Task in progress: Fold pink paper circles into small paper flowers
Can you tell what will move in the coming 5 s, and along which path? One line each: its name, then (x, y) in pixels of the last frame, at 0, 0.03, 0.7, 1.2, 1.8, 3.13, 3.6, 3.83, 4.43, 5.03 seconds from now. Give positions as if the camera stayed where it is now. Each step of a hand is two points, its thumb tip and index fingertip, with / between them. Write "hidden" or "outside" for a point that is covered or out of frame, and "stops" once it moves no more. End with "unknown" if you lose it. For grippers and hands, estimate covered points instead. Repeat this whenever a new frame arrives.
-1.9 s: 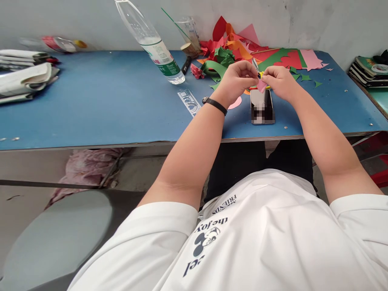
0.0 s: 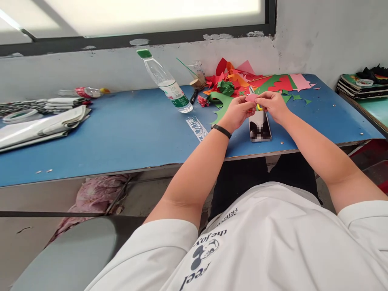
right hand: (252, 102)/(258, 101) (252, 102)/(258, 101) (245, 100)/(255, 99) (240, 98)/(255, 101) (245, 99)/(254, 101) unknown

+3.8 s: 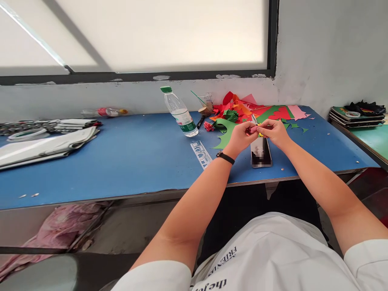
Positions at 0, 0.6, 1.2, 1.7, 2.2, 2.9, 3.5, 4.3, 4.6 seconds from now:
left hand: (258, 134)/(254, 135) (260, 134)/(255, 133) (259, 130)/(251, 129) (259, 126)/(248, 128) (257, 130)/(248, 128) (258, 130)/(248, 127) (257, 129)/(245, 128) (258, 128)/(248, 128) (257, 128)/(249, 129)
right hand: (249, 129)/(259, 131) (248, 129)/(257, 129) (245, 126)/(259, 127) (248, 123)/(258, 127) (248, 123)/(257, 126) (247, 126)/(258, 125) (247, 126)/(257, 126) (243, 127)/(256, 125) (241, 128)/(255, 124)

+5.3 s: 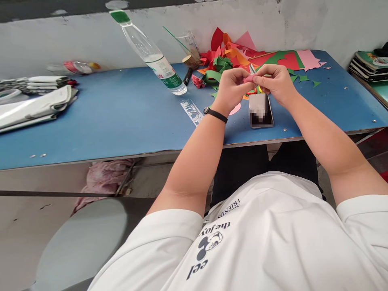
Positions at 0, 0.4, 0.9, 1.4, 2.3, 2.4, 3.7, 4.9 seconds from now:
small folded pink paper: (249, 79) (250, 81) (256, 89) (259, 98) (259, 92) stops
left hand: (257, 81)/(246, 85) (259, 81)/(248, 85) (269, 74)/(252, 81) unknown
right hand: (243, 74)/(256, 81) (246, 77)/(257, 82) (242, 85)/(259, 86) (251, 100)/(261, 87) (252, 92)/(259, 84) (253, 92)/(259, 84) (254, 85)/(257, 77) (249, 88)/(261, 75)

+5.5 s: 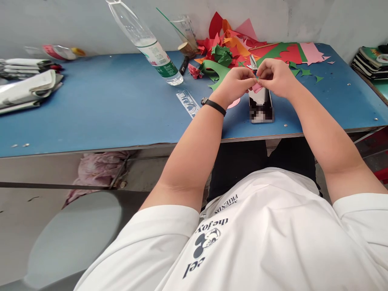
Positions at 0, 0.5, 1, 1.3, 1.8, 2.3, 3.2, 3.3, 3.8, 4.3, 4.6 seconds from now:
small folded pink paper: (256, 86) (255, 81) (255, 82) (254, 81) (254, 77) (257, 80) (256, 77) (256, 74) (256, 78) (252, 66) (251, 64)
left hand: (258, 84)/(253, 84) (262, 76)/(254, 79) (264, 72)/(253, 77) (261, 74)/(253, 74) (265, 65)/(249, 71) (264, 73)/(253, 74) (260, 74)/(252, 72) (260, 72)/(251, 75) (263, 71)/(250, 76) (264, 74)/(247, 71) (261, 71)/(246, 68)
right hand: (247, 85)/(259, 76) (253, 81)/(259, 81) (251, 80)/(260, 81) (253, 81)/(261, 81) (251, 73)/(259, 78) unknown

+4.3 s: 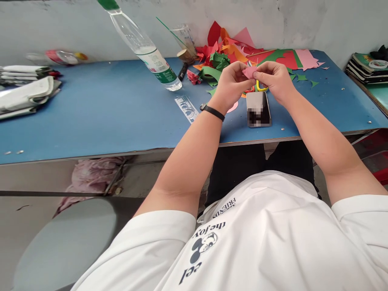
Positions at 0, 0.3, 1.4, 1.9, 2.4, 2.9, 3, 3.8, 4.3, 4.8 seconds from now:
small folded pink paper: (249, 72) (248, 70) (248, 78) (249, 78) (253, 79) (253, 78) (253, 78) (254, 80) (254, 85) (253, 90)
left hand: (261, 79)/(244, 76) (258, 76)/(243, 74) (257, 81)/(246, 83) (257, 82)/(245, 85) (252, 77)/(246, 84) (253, 78)/(247, 84) (253, 79)/(247, 84) (256, 75)/(246, 82) (259, 76)/(247, 82) (265, 79)/(249, 84)
right hand: (248, 74)/(256, 75) (244, 70)/(257, 75) (232, 76)/(248, 75) (237, 79)/(249, 75) (241, 73)/(253, 79) (237, 75)/(256, 79) (237, 76)/(257, 79) (236, 78)/(258, 78) (233, 85)/(253, 79) (235, 89)/(255, 80)

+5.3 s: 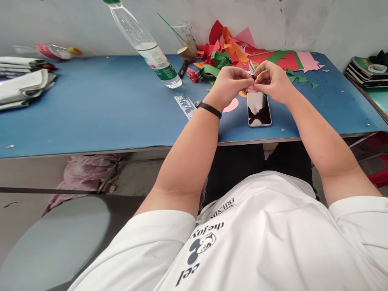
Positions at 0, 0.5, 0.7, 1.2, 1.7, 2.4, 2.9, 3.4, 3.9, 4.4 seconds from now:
small folded pink paper: (252, 88) (252, 87) (253, 87) (253, 89) (253, 88) (254, 85) (253, 74) (255, 70) (258, 72) (257, 75)
left hand: (262, 80)/(249, 84) (264, 78)/(249, 83) (264, 78)/(249, 80) (262, 81)/(251, 83) (261, 84)/(255, 81) (255, 75)/(253, 74) (208, 39)/(219, 39) (262, 75)/(249, 77) (263, 76)/(252, 76) (262, 79)/(253, 81)
right hand: (240, 89)/(257, 77) (238, 85)/(256, 76) (238, 84)/(256, 74) (240, 88)/(259, 77) (243, 90)/(258, 82) (252, 88)/(256, 80) (257, 77)/(257, 74) (252, 73)/(260, 69) (252, 74)/(261, 71) (251, 78)/(259, 75)

